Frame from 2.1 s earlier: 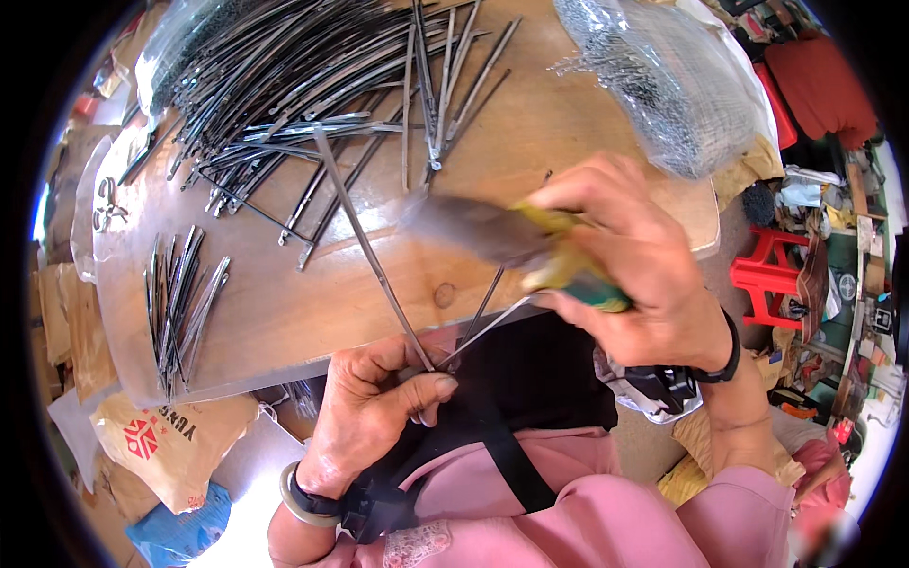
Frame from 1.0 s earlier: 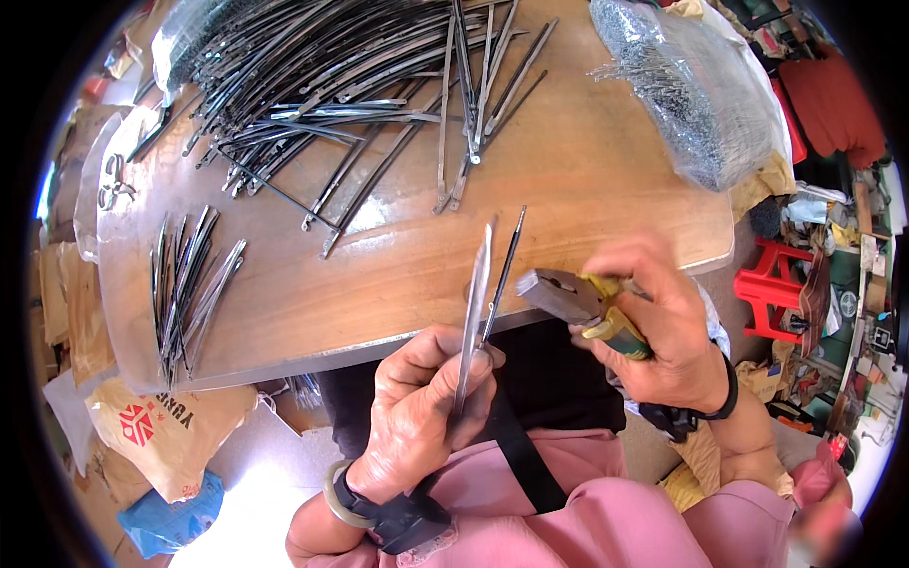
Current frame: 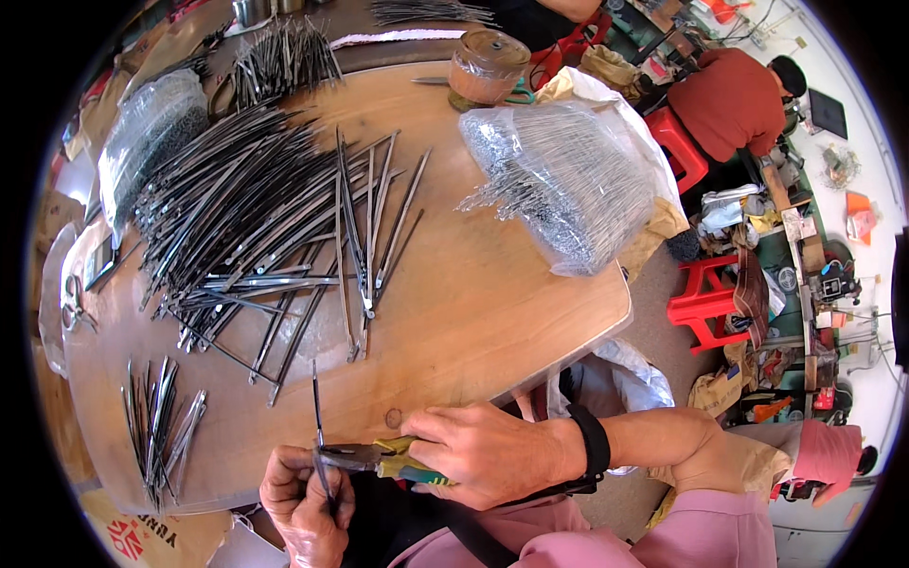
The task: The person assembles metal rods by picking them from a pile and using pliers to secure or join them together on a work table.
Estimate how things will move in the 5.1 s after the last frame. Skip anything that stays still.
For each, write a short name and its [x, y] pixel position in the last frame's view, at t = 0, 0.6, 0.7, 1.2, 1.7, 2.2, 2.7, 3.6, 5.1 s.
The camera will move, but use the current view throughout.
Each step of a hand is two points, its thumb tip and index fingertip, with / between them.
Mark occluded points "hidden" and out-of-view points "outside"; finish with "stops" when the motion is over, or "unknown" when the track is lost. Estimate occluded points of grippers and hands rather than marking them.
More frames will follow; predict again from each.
yellow-green handled pliers: [381, 459] [538, 140] [544, 127] [564, 138] [540, 116] [552, 129] [583, 152] [586, 154] [775, 269]
hinged metal rod pair: [321, 461] [282, 441] [276, 437] [241, 415] stops
clear plastic bag of wires: [568, 182] [549, 187] [546, 186] [555, 194] [557, 194] [554, 193] [561, 186] [551, 184] [558, 190]
left hand: [326, 466]/[313, 466] [350, 356]/[347, 330] [443, 296]/[442, 276] [518, 200]/[519, 172] [530, 206]/[528, 167] [527, 198]/[519, 176] [529, 208]/[546, 174] [523, 215]/[534, 202] [315, 356]/[306, 355]
right hand: [435, 479]/[423, 449] [555, 185]/[566, 177] [560, 177]/[568, 171] [562, 177]/[579, 173] [553, 163]/[560, 156] [563, 168]/[569, 163] [587, 192]/[591, 181] [585, 196]/[591, 184] [703, 286]/[710, 266]

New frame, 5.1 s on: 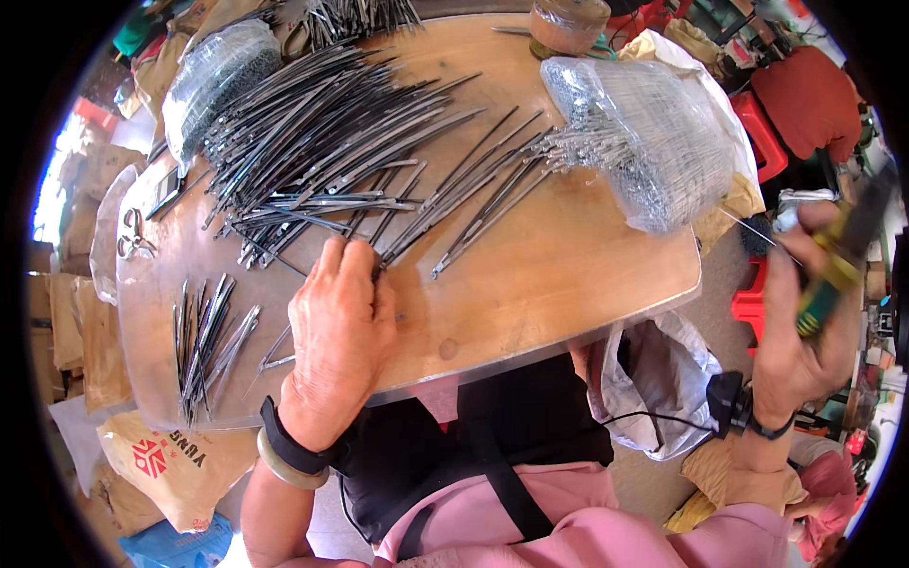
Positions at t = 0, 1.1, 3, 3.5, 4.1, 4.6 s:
yellow-green handled pliers: [845, 248] [652, 267] [455, 367] [433, 422] [523, 409] [427, 401]
hinged metal rod pair: [433, 206] [383, 381] [419, 415] [410, 390] [501, 448] [389, 409]
thin steel wire: [760, 234] [534, 440] [443, 440] [459, 406] [480, 361] [372, 344]
left hand: [377, 276]/[369, 273] [420, 454]/[428, 417] [419, 453]/[429, 427] [462, 438]/[471, 439] [448, 425]/[448, 419] [355, 415]/[357, 409]
right hand: [777, 253]/[785, 232] [663, 334]/[647, 321] [521, 393]/[499, 369] [505, 415]/[489, 406] [541, 452]/[527, 417] [464, 447]/[458, 405]

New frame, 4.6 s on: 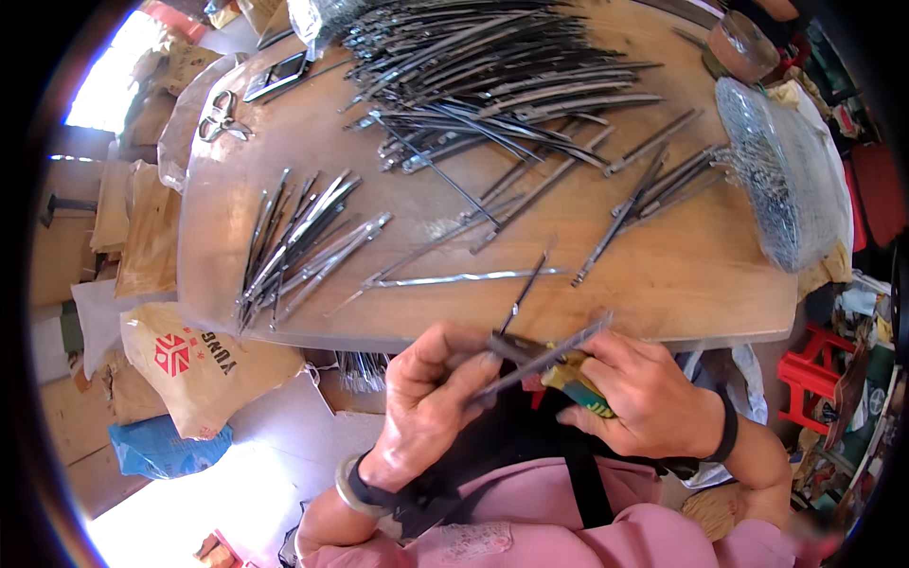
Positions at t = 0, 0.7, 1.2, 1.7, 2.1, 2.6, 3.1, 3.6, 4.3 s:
yellow-green handled pliers: [554, 366] [572, 347] [545, 366] [615, 321] [714, 299] [755, 200] [823, 227] hidden [775, 291]
hinged metal rod pair: [433, 278] [433, 278] [433, 278] [437, 287] [332, 262] hidden hidden hidden hidden
hinged metal rod pair: [528, 366] [440, 351] [500, 379] [436, 285] [337, 265] [365, 263] stops
hinged metal rod pair: [619, 217] [619, 217] [619, 217] [619, 217] [619, 217] [619, 217] [605, 211] [537, 283] [562, 319]
thin steel wire: [525, 291] [500, 278] [502, 299] hidden hidden hidden hidden hidden hidden
thin steel wire: hidden hidden hidden hidden hidden hidden hidden [832, 258] [654, 385]
left hand: [481, 365]/[486, 359] [480, 349]/[475, 345] [468, 363]/[462, 358] [373, 315]/[375, 293] [302, 305]/[289, 277] [528, 291]/[534, 255] [524, 256]/[530, 243] [464, 348]/[465, 349] [558, 400]/[570, 358]
right hand: [578, 421]/[588, 377] [575, 416]/[578, 362] [574, 414]/[574, 371] [604, 368]/[613, 329] [687, 351]/[695, 327] [766, 234]/[773, 208] [804, 238]/[818, 228] [870, 321]/[874, 310] [754, 345]/[743, 332]

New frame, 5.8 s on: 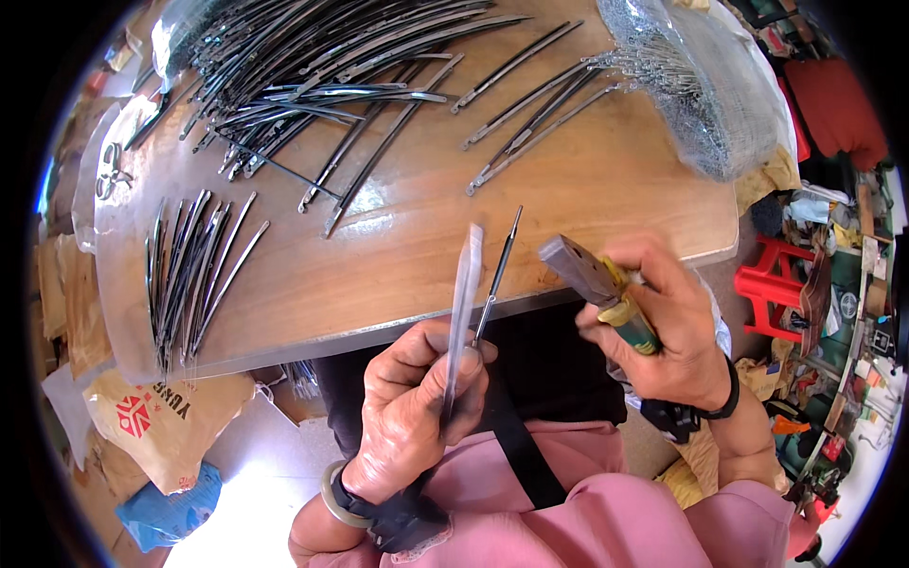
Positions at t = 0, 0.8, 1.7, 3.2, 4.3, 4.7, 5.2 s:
yellow-green handled pliers: [606, 295] [428, 329] [847, 210] [691, 212] [509, 375] [565, 348] [444, 328]
hinged metal rod pair: [462, 327] [344, 327] [277, 295] stops
hinged metal rod pair: [523, 102] [523, 102] [502, 141] [392, 333] [437, 300] [545, 405] [356, 335]
thin steel wire: [497, 281] [354, 275] hidden hidden hidden hidden hidden
thin steel wire: hidden hidden [780, 221] [546, 333] [519, 281] [531, 288] [376, 245]
left hand: [468, 356]/[479, 354] [336, 343]/[317, 345] [443, 198]/[432, 190] [464, 393]/[458, 373] [465, 361]/[485, 361] [484, 364]/[478, 355] [370, 339]/[352, 338]
right hand: [586, 345]/[594, 317] [505, 370]/[500, 321] [799, 243]/[795, 221] [637, 291]/[641, 270] [557, 365]/[552, 341] [577, 398]/[564, 358] [505, 379]/[503, 330]

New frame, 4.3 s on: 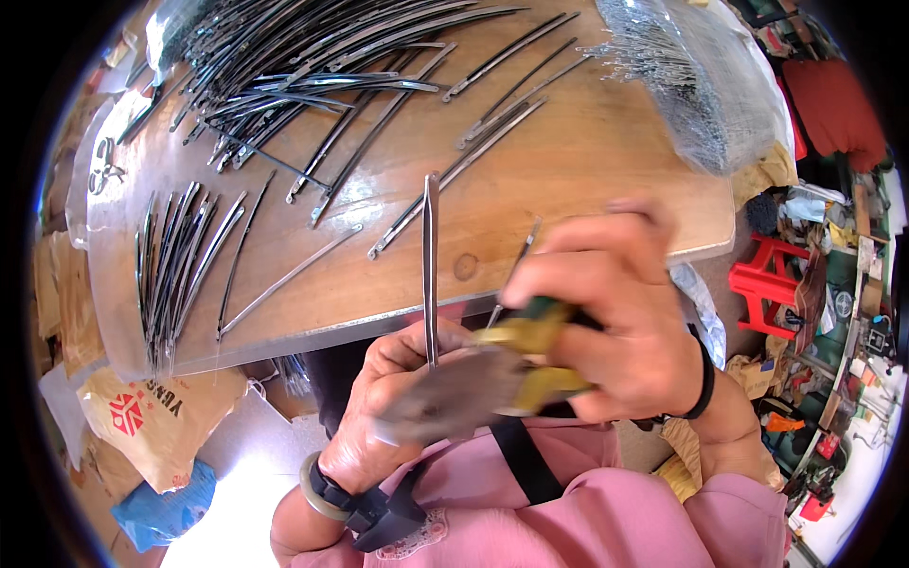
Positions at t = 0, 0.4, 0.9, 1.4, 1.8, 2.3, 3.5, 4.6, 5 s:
yellow-green handled pliers: [504, 369] [561, 342] [437, 321] [581, 83] [854, 127] [854, 248] [502, 290] [542, 353] [447, 334]
hinged metal rod pair: [430, 291] [541, 400] [346, 328] [257, 250] stops
hinged metal rod pair: [452, 177] [452, 177] [452, 177] [452, 177] [465, 180] [375, 305] [447, 292] [540, 384] [421, 333]
thin steel wire: [514, 273] [527, 279] [368, 236] hidden hidden hidden hidden hidden hidden
thin steel wire: hidden hidden hidden hidden hidden hidden [495, 351] [521, 270] [383, 231]
left hand: [459, 354]/[480, 355] [478, 358]/[472, 348] [362, 331]/[343, 331] [302, 306]/[290, 274] [397, 235]/[394, 214] [369, 368]/[366, 320] [451, 384]/[456, 375] [479, 357]/[460, 351] [366, 342]/[347, 335]
right hand: [554, 359]/[549, 334] [573, 393]/[560, 352] [500, 373]/[498, 322] [651, 118]/[644, 93] [789, 129]/[800, 121] [818, 262]/[817, 236] [582, 318]/[565, 284] [566, 398]/[563, 354] [489, 392]/[489, 337]

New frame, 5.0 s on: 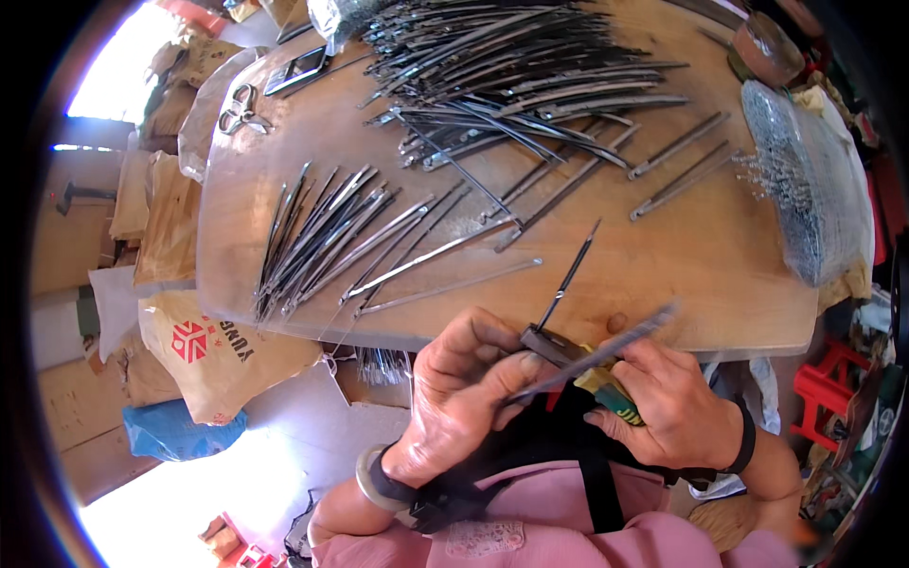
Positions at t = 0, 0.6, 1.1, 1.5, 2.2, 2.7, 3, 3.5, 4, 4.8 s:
yellow-green handled pliers: [585, 372] [778, 281] [753, 194] [742, 163] [868, 338] [839, 315] [827, 294] [646, 339] [627, 352] [678, 380]
hinged metal rod pair: [575, 366] [353, 237] hidden hidden hidden hidden hidden hidden hidden hidden
hinged metal rod pair: [568, 187] [568, 187] [586, 174] [576, 192] [609, 301] [582, 330] [566, 328] [578, 345] [560, 373] [648, 409]
thin steel wire: hidden hidden hidden hidden [786, 348] [705, 382] [682, 372] [621, 395] [583, 417] [655, 320]
left hand: [531, 362]/[517, 353] [335, 279]/[328, 266] [542, 211]/[541, 191] [541, 228]/[536, 221] [591, 411]/[586, 323] [598, 402]/[594, 386] [577, 394]/[573, 392] [566, 426]/[568, 421] [573, 392]/[593, 374] [612, 377]/[610, 379]
right hand: [604, 427]/[620, 382] [731, 330]/[739, 316] [774, 235]/[780, 218] [775, 207]/[789, 194] [837, 366]/[833, 355] [802, 362]/[795, 343] [773, 349]/[771, 334] [685, 376]/[689, 348] [677, 393]/[674, 358] [662, 429]/[672, 392]

